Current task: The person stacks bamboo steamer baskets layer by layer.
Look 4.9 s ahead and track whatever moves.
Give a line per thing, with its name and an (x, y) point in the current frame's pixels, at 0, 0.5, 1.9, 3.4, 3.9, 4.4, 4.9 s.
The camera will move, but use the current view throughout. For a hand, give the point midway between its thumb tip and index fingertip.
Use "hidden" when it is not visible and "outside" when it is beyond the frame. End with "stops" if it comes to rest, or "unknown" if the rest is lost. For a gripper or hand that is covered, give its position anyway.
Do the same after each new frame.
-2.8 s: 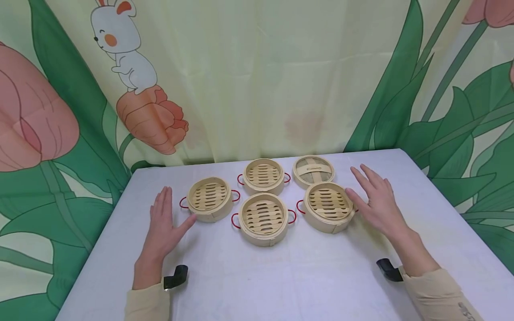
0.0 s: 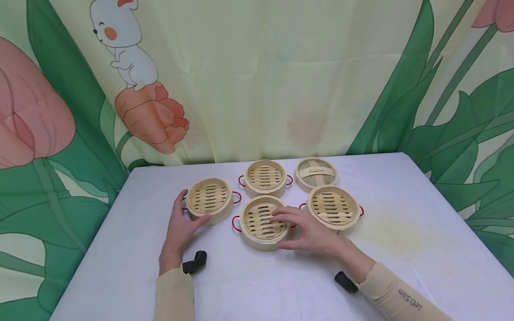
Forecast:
bamboo steamer basket with red handles: (264, 222) (264, 222) (264, 222) (253, 197) (236, 185) (221, 180) (209, 185)
right hand: (277, 236) (277, 239) (277, 241) (264, 218) (245, 204) (226, 197) (213, 200)

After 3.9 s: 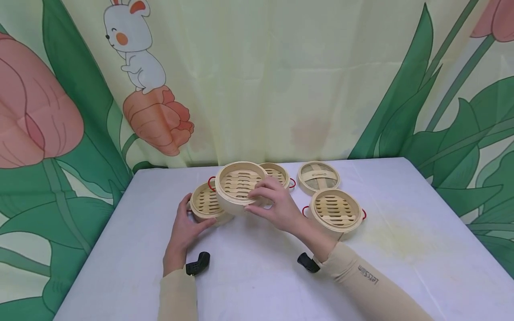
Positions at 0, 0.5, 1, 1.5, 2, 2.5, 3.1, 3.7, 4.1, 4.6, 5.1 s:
bamboo steamer basket with red handles: (241, 187) (226, 182) (214, 187) (210, 191) stops
right hand: (250, 206) (231, 199) (218, 202) (214, 205) (213, 207) (216, 203) (254, 180) (273, 179) (276, 180) (273, 188) (273, 192)

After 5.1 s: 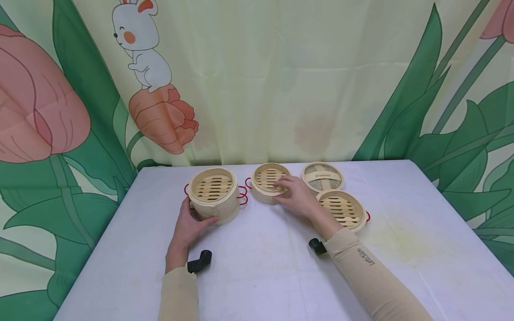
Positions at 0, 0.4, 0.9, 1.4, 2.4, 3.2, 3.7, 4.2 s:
bamboo steamer basket with red handles: (271, 182) (271, 182) (271, 182) (270, 182) (270, 176) (267, 168) (263, 163) (256, 161)
right hand: (276, 192) (276, 195) (277, 196) (276, 193) (274, 187) (272, 180) (268, 175) (261, 173)

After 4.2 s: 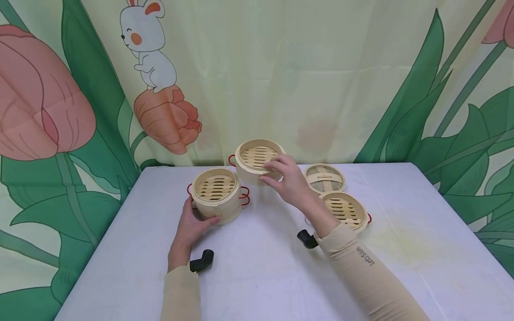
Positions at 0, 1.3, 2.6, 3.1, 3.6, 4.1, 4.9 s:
bamboo steamer basket with red handles: (259, 161) (229, 166) (213, 177) stops
right hand: (264, 174) (233, 178) (215, 192) (214, 192) (214, 192) (217, 188) (250, 187)

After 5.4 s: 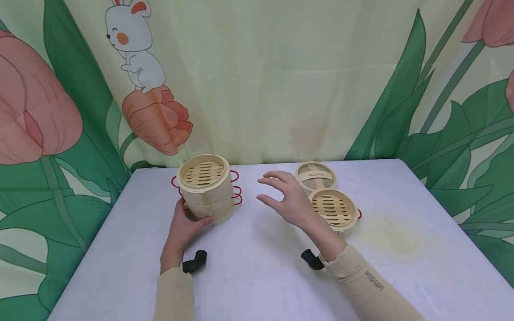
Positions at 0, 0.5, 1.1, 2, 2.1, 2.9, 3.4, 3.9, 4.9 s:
right hand: (261, 190) (276, 198) (297, 201) (327, 210) (330, 212) (341, 226) (343, 231) (345, 233) (345, 229)

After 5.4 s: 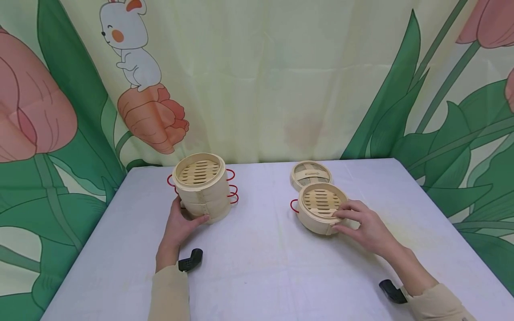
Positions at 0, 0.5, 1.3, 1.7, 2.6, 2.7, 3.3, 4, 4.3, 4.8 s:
bamboo steamer basket with red handles: (322, 208) (320, 204) (308, 196) (300, 191) (286, 180) (283, 178) (268, 168) (254, 159) (245, 157) (231, 155)
right hand: (338, 225) (335, 221) (321, 214) (313, 209) (297, 199) (293, 197) (279, 185) (264, 176) (255, 173) (240, 169)

